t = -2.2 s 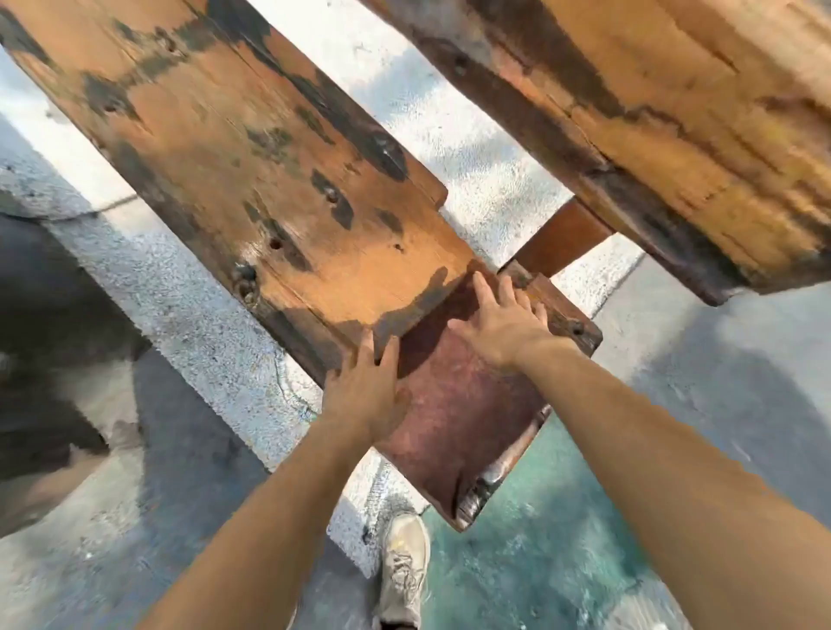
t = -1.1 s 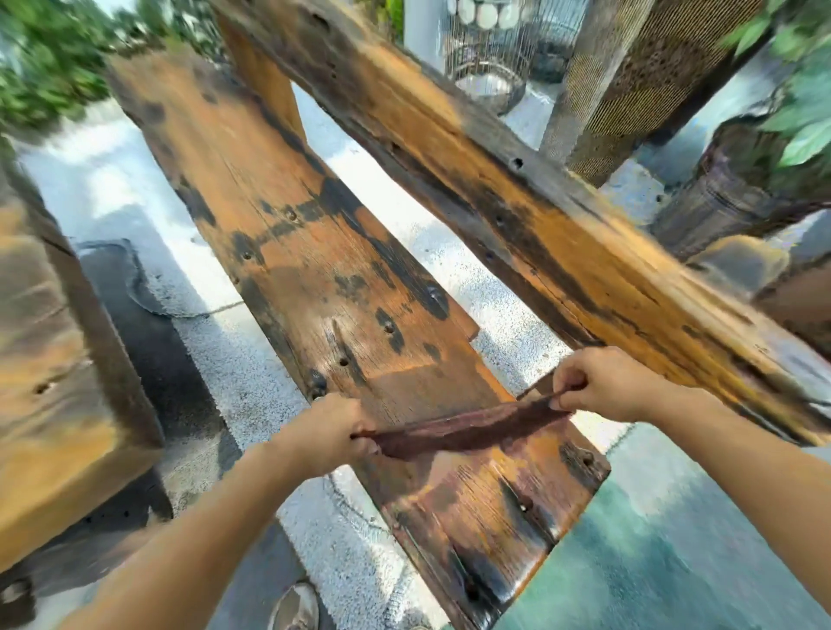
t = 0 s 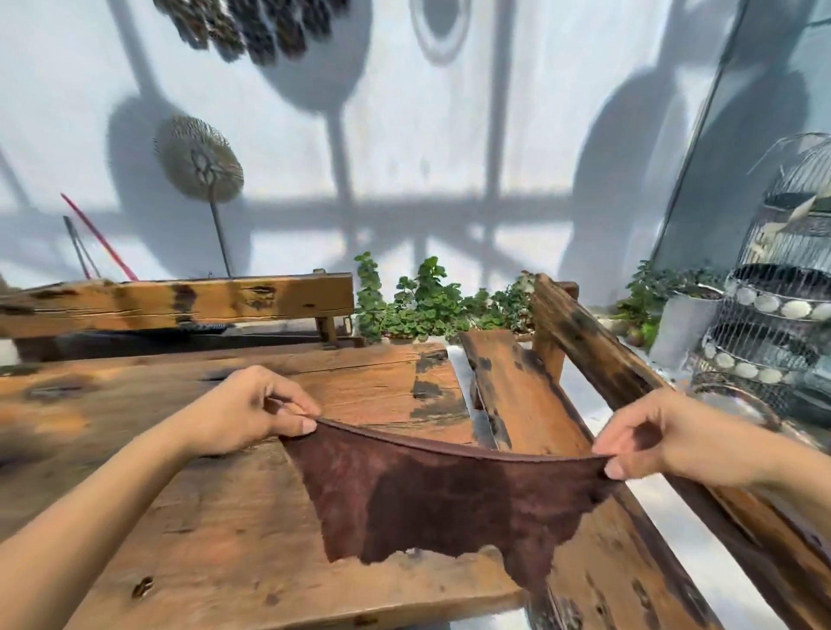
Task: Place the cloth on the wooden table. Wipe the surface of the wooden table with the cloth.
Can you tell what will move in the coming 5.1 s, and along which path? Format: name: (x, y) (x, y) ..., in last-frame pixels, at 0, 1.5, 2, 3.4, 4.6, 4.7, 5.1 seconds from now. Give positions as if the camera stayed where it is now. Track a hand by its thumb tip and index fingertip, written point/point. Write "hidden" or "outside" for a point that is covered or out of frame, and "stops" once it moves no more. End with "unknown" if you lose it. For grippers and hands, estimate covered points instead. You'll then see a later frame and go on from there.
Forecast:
brown cloth: (448, 500) (421, 546) (439, 557) (420, 445) (405, 353) (405, 354) (404, 363)
left hand: (311, 431)/(318, 427) (397, 560)/(390, 549) (427, 575)/(413, 548) (409, 439)/(395, 427) (401, 343)/(392, 335) (401, 346)/(394, 336) (398, 365)/(393, 354)
right hand: (605, 472)/(600, 464) (438, 541)/(445, 513) (452, 562)/(466, 530) (433, 432)/(446, 412) (418, 339)/(428, 325) (411, 344)/(417, 330) (403, 365)/(411, 351)

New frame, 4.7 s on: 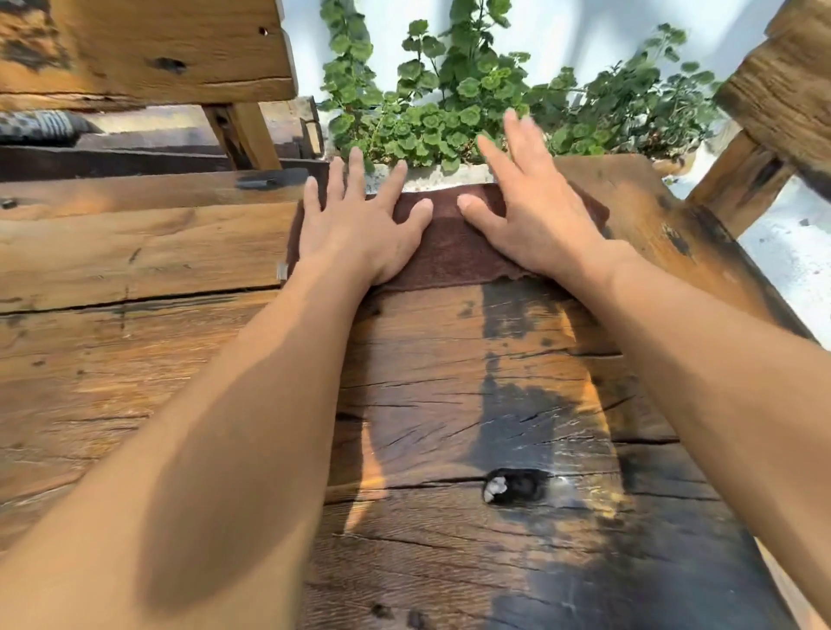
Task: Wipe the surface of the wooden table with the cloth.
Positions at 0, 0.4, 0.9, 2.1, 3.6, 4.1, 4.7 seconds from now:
brown cloth: (444, 240) (441, 289) outside hidden outside (237, 460) (291, 269)
left hand: (426, 202)/(399, 161) (414, 295)/(393, 238) outside/(301, 588) unknown
right hand: (463, 197)/(490, 137) (437, 301)/(466, 226) outside/(438, 552) unknown

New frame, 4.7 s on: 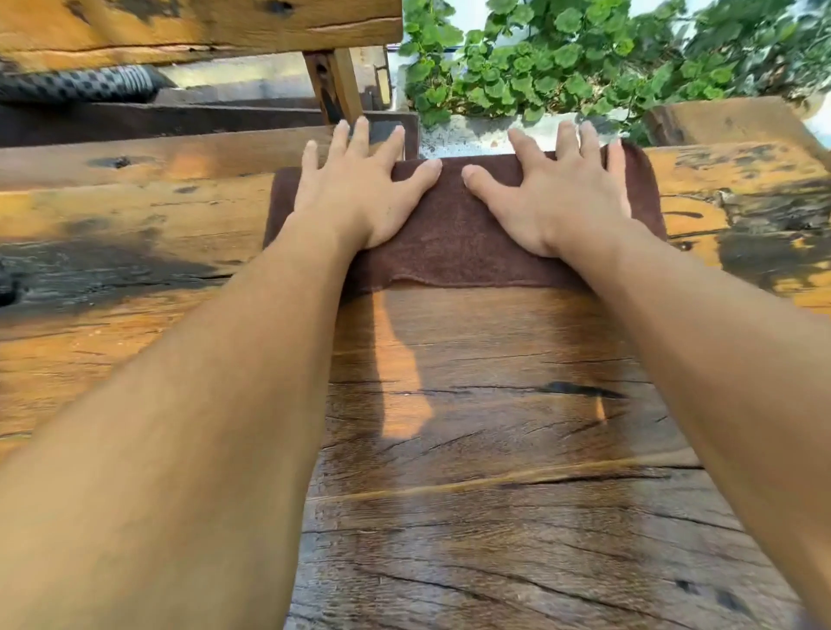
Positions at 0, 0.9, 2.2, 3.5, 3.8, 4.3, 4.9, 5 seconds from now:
brown cloth: (461, 223) (460, 433) hidden outside outside (354, 301) (343, 225) (337, 237)
left hand: (435, 163)/(396, 129) (423, 432)/(390, 336) unknown
right hand: (468, 168)/(516, 129) (494, 446)/(544, 334) unknown

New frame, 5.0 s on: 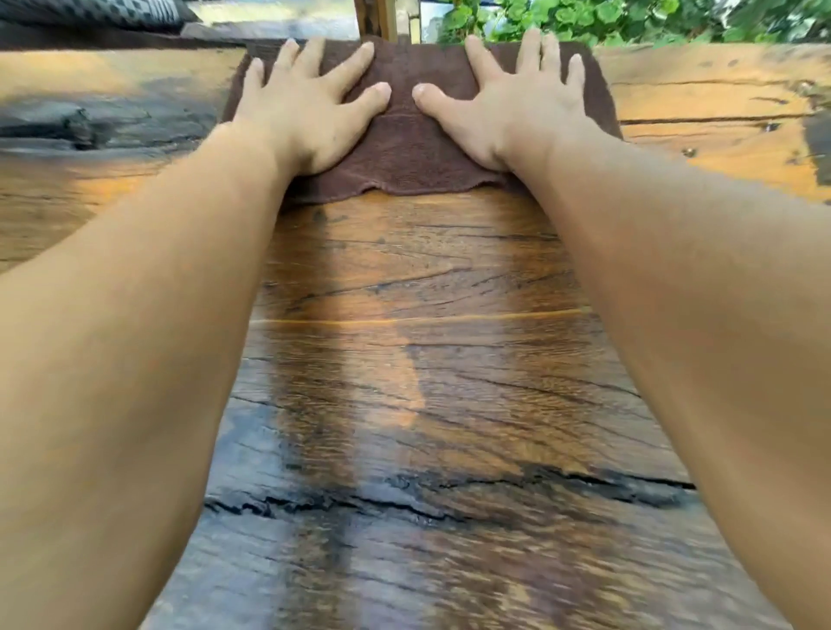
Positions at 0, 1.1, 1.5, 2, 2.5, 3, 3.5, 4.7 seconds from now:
brown cloth: (413, 120) outside outside hidden hidden outside (221, 496) (295, 98)
left hand: (380, 93)/(361, 48) outside/(228, 586) outside unknown
right hand: (423, 93)/(479, 38) outside/(427, 601) outside unknown

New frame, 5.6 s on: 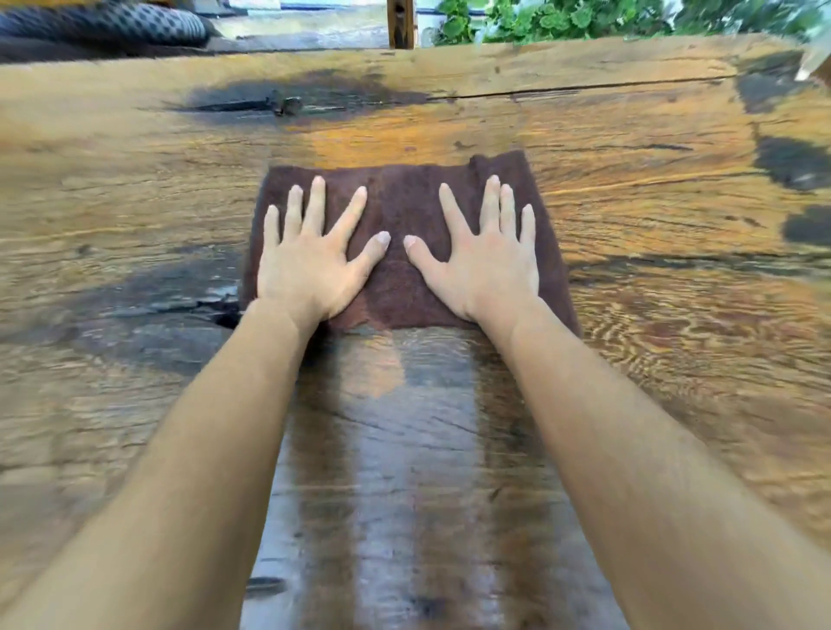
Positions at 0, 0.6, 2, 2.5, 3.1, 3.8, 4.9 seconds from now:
brown cloth: (405, 247) (380, 612) outside (320, 435) (327, 236) (336, 95) (320, 147)
left hand: (383, 239)/(359, 191) outside/(315, 515) outside/(214, 608) (291, 392)/(274, 321) (304, 177)/(287, 130) (309, 38)/(285, 9) (293, 137)/(285, 102)
right hand: (411, 239)/(449, 186) (390, 621)/(439, 489) outside/(390, 603) (328, 393)/(397, 321) (333, 196)/(388, 152) (328, 43)/(369, 28) (320, 134)/(358, 97)

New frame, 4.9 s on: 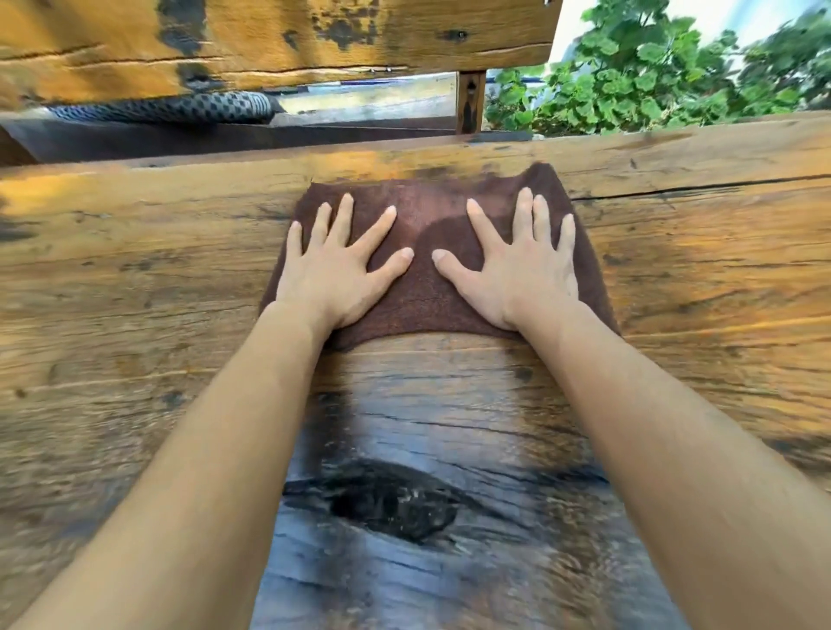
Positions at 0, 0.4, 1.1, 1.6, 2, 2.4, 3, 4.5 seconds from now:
brown cloth: (432, 260) (434, 431) outside outside outside outside (320, 396) (332, 212)
left hand: (408, 255)/(392, 210) (399, 439)/(379, 354) outside unknown
right hand: (440, 251)/(475, 201) (446, 437)/(490, 348) outside unknown

